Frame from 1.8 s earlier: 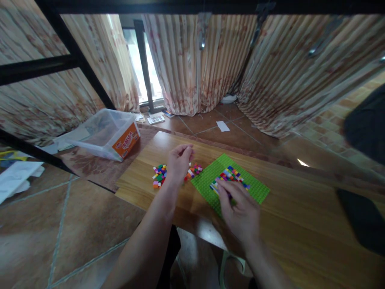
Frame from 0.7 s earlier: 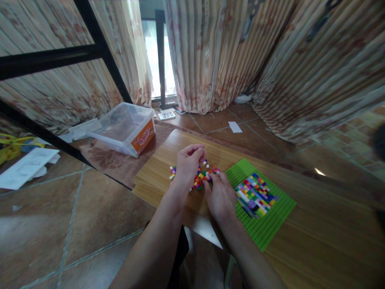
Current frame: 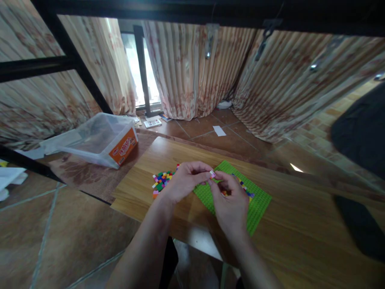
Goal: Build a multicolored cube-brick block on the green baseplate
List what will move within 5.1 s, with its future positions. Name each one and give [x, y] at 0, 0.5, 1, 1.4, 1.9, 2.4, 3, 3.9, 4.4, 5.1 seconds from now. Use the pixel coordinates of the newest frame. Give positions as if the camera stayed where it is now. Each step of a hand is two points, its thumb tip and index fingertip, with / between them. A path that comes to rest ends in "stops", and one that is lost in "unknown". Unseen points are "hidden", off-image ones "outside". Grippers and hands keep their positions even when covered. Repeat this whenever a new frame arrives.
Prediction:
small pink brick: [212, 173] [235, 180] [259, 185] [250, 184] [243, 184] [240, 185] [244, 181] hidden hidden hidden
small white brick: hidden hidden [225, 172] [222, 172] [223, 174] [224, 176] [224, 176] [227, 176] [236, 179] [254, 182]
left hand: [216, 177]/[215, 176] [241, 184]/[238, 183] [229, 175]/[227, 175] [226, 175]/[224, 175] [225, 177]/[225, 178] [224, 178]/[225, 179] [223, 179]/[225, 179] [228, 180]/[230, 178] [236, 185]/[239, 177] [226, 178]/[228, 173]
right hand: [212, 179]/[213, 174] [239, 182]/[231, 185] [264, 186]/[264, 186] [249, 187]/[246, 184] [245, 186]/[240, 184] [241, 185]/[240, 186] [246, 180]/[242, 179] [251, 178]/[242, 179] [240, 183]/[233, 181] [252, 183]/[251, 182]

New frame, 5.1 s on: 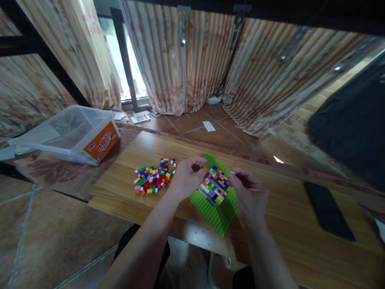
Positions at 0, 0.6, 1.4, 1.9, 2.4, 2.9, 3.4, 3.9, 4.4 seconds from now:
small white brick: [232, 173] [231, 170] [220, 176] [219, 176] [221, 175] [220, 174] hidden hidden hidden
small orange brick: hidden hidden hidden hidden hidden hidden [209, 169] [214, 173] [228, 171]
left hand: [207, 170]/[209, 165] [206, 170]/[209, 167] [205, 172]/[210, 168] [204, 172]/[209, 168] [204, 172]/[209, 169] [204, 173]/[209, 169] [211, 172]/[213, 167] [214, 175]/[216, 168] [210, 170]/[213, 170]
right hand: [230, 174]/[230, 172] [232, 174]/[228, 171] [222, 179]/[217, 178] [219, 178]/[219, 176] [221, 174]/[222, 172] [219, 173]/[221, 172] [229, 174]/[225, 172] [216, 179]/[214, 171] [230, 175]/[226, 173]

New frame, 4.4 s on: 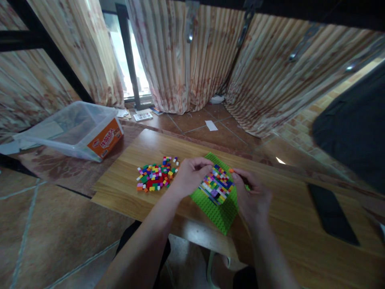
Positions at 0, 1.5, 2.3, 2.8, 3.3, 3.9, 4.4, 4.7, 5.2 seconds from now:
small dark brick: hidden hidden hidden hidden hidden hidden hidden [177, 174] [231, 172]
left hand: [213, 169]/[216, 170] [211, 176]/[216, 178] [211, 179]/[215, 179] [212, 179]/[215, 176] [217, 182]/[215, 180] [191, 152]/[192, 151] [177, 146]/[176, 146] [178, 147]/[176, 146] [190, 152]/[188, 151]
right hand: [234, 175]/[230, 173] [228, 176]/[226, 171] [224, 175]/[222, 173] [231, 172]/[226, 172] [236, 165]/[228, 169] [225, 167]/[220, 166] [183, 178]/[178, 178] [181, 176]/[175, 178] [232, 174]/[229, 174]

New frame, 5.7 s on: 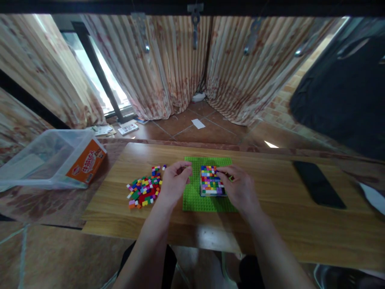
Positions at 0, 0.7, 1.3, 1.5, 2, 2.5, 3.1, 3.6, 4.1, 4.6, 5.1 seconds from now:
small pink brick: hidden hidden hidden hidden hidden [177, 174] [189, 172] [208, 174] [209, 177] [214, 172] [213, 172]
left hand: [193, 168]/[193, 166] [194, 171]/[195, 167] [199, 177]/[202, 175] [198, 177]/[202, 175] [196, 177]/[201, 176] [176, 177]/[182, 177] [188, 173]/[192, 175] [207, 175]/[209, 176] [214, 178]/[210, 174] [201, 172]/[201, 172] [202, 175]/[204, 175]
right hand: [219, 172]/[214, 172] [219, 170]/[216, 167] [217, 169]/[217, 166] [217, 169]/[217, 166] [218, 168]/[218, 166] [223, 168]/[222, 166] [223, 167]/[221, 166] [213, 175]/[208, 170] [211, 179]/[206, 179] [216, 174]/[214, 174] [213, 174]/[214, 171]

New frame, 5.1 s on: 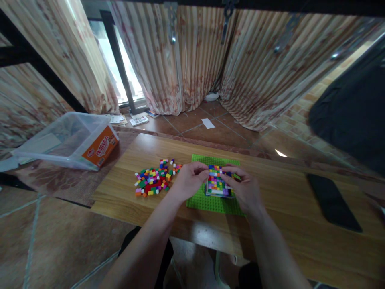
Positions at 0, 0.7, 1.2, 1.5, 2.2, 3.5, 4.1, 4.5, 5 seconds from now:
left hand: [210, 173]/[212, 173] [206, 174]/[209, 174] [175, 170]/[183, 168] [178, 173]/[184, 171] [186, 170]/[190, 172] [208, 174]/[206, 182] [209, 175]/[208, 179] [215, 184]/[213, 170] [214, 183]/[215, 174]
right hand: [221, 174]/[222, 171] [221, 174]/[223, 167] [232, 168]/[232, 167] [231, 168]/[232, 167] [231, 168]/[229, 167] [227, 174]/[224, 173] [222, 174]/[223, 168] unknown

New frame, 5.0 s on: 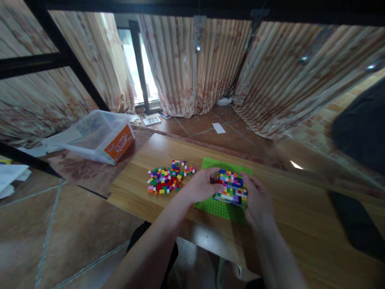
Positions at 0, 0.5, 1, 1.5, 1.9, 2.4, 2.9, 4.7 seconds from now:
left hand: [225, 189]/[226, 179] [222, 185]/[224, 176] [179, 150]/[182, 147] [172, 150]/[173, 148] [174, 152]/[176, 149] [182, 156]/[184, 153] [184, 172]/[189, 169] unknown
right hand: [242, 175]/[240, 174] [242, 180]/[241, 176] [182, 192]/[179, 189] [173, 189]/[176, 185] [176, 185]/[175, 184] [178, 186]/[175, 183] [176, 185]/[172, 184] [261, 177]/[255, 174]

